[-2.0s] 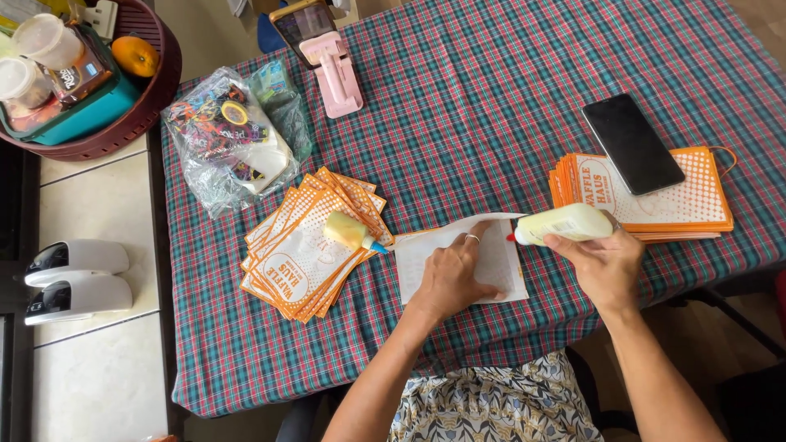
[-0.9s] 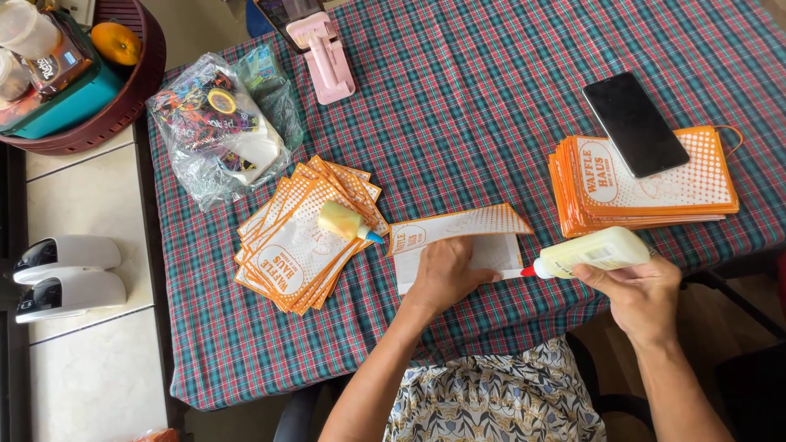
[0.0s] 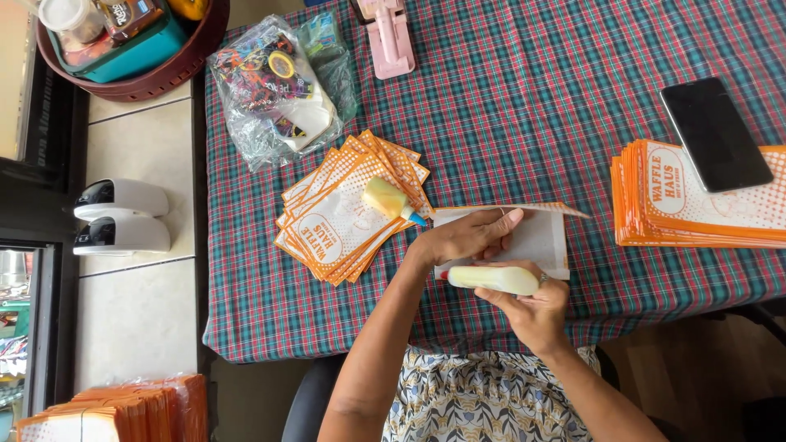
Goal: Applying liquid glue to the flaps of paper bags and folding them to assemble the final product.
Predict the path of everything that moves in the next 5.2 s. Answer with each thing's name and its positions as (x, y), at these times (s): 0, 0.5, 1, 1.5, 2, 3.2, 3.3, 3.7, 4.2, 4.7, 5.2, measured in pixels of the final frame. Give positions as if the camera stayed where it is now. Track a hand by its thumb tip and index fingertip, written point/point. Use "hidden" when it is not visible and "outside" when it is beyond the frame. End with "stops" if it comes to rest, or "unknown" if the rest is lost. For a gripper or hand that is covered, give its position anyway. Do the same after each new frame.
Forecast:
large glue bottle with red tip: (494, 279) (702, 192) (687, 200) stops
left hand: (519, 208)/(510, 248) (541, 308)/(539, 304) (445, 288)/(455, 275) (446, 281)/(458, 261) (442, 283)/(452, 253) (479, 268)/(460, 252) (513, 259)/(521, 267) (465, 240)/(475, 216) (541, 250)/(543, 225) (468, 224)/(442, 204) (547, 293)/(509, 216)
right hand: (477, 290)/(489, 271) (701, 196)/(733, 173) (581, 270)/(572, 269) (562, 280)/(553, 271) (562, 282)/(551, 270) (559, 281)/(561, 211) (557, 283)/(558, 214) (556, 285)/(558, 212) (560, 282)/(555, 213) (554, 283)/(554, 210) (554, 286)/(554, 211)

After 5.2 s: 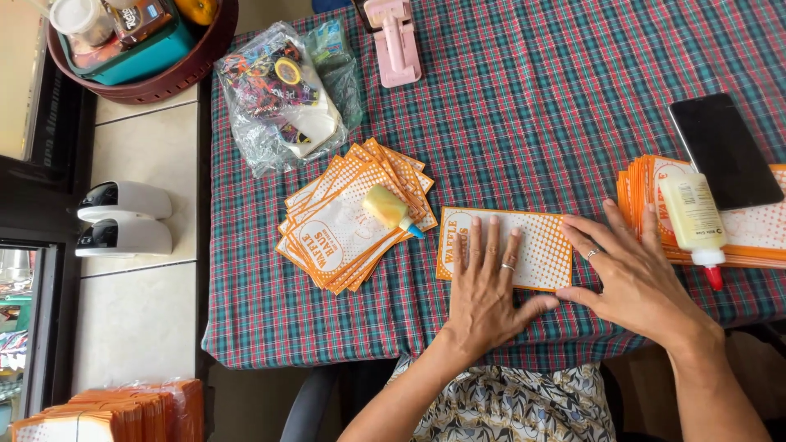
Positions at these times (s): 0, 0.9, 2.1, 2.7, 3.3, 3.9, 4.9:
large glue bottle with red tip: (695, 215) (695, 215) (715, 227) outside outside (709, 213) (709, 213)
orange and white Waffle Haus paper bag: (505, 248) (335, 204) (343, 222) stops
orange and white Waffle Haus paper bag: (741, 207) (741, 207) (741, 207) (740, 210) (608, 222) (544, 260) (515, 246)
left hand: (556, 306)/(517, 227) (324, 243)/(311, 202) (656, 245)/(666, 230) (672, 243)/(664, 244) (538, 247)/(557, 252) (515, 267)/(506, 257) (536, 289)/(546, 291)
right hand: (562, 298)/(563, 223) (405, 226)/(418, 216) (696, 249)/(707, 233) outside (767, 262)/outside (641, 268)/(620, 269) (571, 301)/(536, 268)

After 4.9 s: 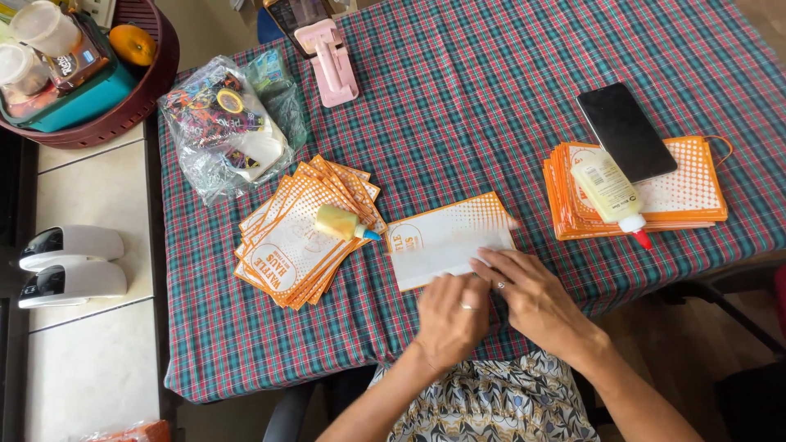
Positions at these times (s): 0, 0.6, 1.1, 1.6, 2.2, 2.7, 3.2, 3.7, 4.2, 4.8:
left hand: (474, 280)/(482, 280) (484, 252)/(474, 223) (492, 263)/(472, 272) (462, 316)/(466, 312) (421, 299)/(430, 279) (394, 286)/(400, 264) (390, 284)/(399, 264) (398, 291)/(399, 266) (399, 292)/(400, 265) (421, 288)/(409, 263)
right hand: (513, 288)/(475, 261) (602, 211)/(633, 181) (576, 214)/(572, 197) (525, 255)/(522, 244) (514, 275)/(501, 265) (515, 273)/(501, 263) (515, 271)/(498, 260) (516, 273)/(499, 259) (518, 273)/(503, 252) (519, 270)/(505, 256)

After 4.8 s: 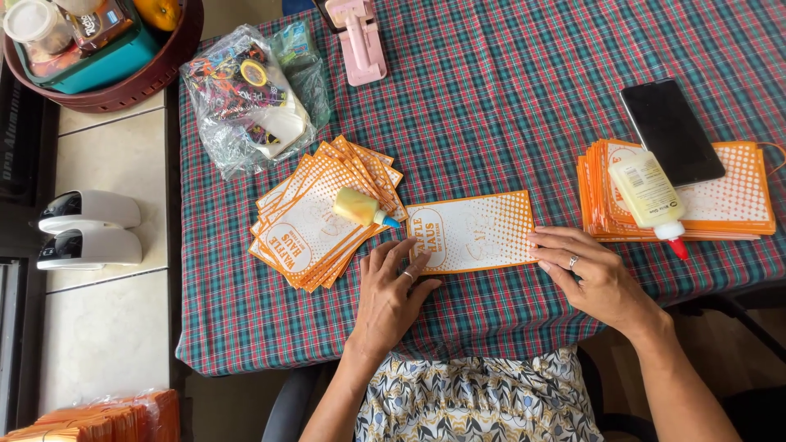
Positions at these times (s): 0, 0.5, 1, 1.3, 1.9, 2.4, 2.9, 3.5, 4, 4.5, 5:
orange and white Waffle Haus paper bag: (472, 233) (472, 233) (472, 233) (473, 233) (467, 222) (467, 221) (471, 222) (469, 225) (470, 225) (470, 262) (474, 277)
left hand: (438, 279)/(428, 252) (484, 276)/(480, 257) (504, 282)/(524, 259) (491, 244)/(512, 233) (504, 229)/(518, 210) (510, 230)/(518, 208) (524, 270)/(521, 208) (523, 276)/(520, 208) (520, 288)/(521, 206) (522, 336)/(518, 240) (525, 305)/(521, 264)
right hand: (543, 269)/(530, 253) (539, 262)/(533, 258) (546, 238)/(543, 237) (558, 241)/(562, 227) (541, 259)/(536, 251) (538, 264)/(533, 261) (544, 247)/(540, 244) (540, 251)/(540, 236) (536, 262)/(542, 233) (539, 320)/(537, 276) (538, 306)/(537, 279)

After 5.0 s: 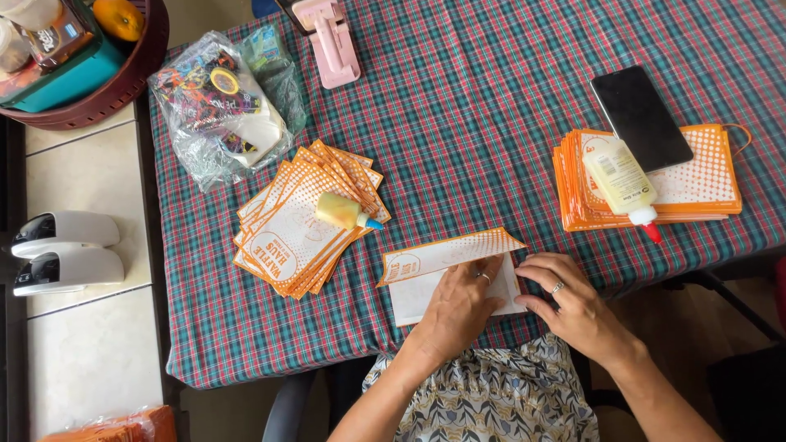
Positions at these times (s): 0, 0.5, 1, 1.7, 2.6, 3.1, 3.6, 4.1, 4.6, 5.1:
orange and white Waffle Haus paper bag: (454, 276) (451, 277) (450, 279) (456, 274) (444, 278) (445, 278) (445, 278) (460, 306) (481, 335) (479, 340)
left hand: (506, 300)/(500, 260) (504, 307)/(497, 266) (500, 303)/(497, 264) (443, 312)/(433, 278) (403, 330)/(402, 317) (403, 332)/(407, 315) (413, 338)/(404, 311) (411, 342)/(410, 325) (421, 336)/(423, 337) (418, 335)/(419, 344)
right hand: (518, 300)/(515, 274) (519, 303)/(515, 297) (521, 296)/(516, 288) (510, 328)/(494, 313) (529, 309)/(522, 299) (512, 310)/(503, 302) (506, 321)/(498, 303) (537, 313)/(534, 300) (555, 312)/(555, 287) (550, 316)/(550, 294)

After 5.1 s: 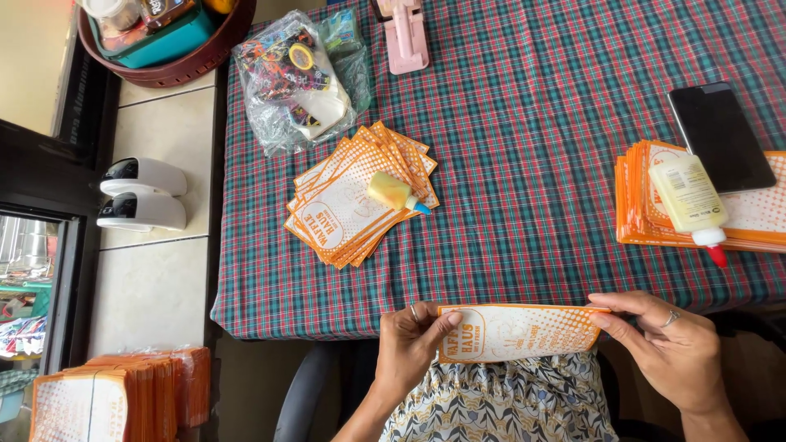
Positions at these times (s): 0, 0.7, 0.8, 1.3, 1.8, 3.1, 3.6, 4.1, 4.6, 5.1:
orange and white Waffle Haus paper bag: (518, 333) (509, 335) (510, 336) (511, 337) (510, 334) (492, 277) stops
left hand: (457, 317)/(456, 327) (448, 319)/(451, 321) (448, 320)/(451, 320) (445, 314)/(448, 316) (444, 312)/(449, 314) (447, 327)/(444, 315) (436, 319)/(445, 307) (445, 313)/(443, 307) (453, 309)/(443, 310) (526, 287)/(543, 272)
right hand: (596, 321)/(600, 298) (586, 330)/(590, 303) (587, 328)/(589, 305) (589, 327)/(593, 306) (586, 324)/(589, 306) (554, 318)/(553, 308) (555, 316)/(553, 304) (548, 313)/(552, 303) (544, 314)/(540, 262) (543, 309)/(541, 240)

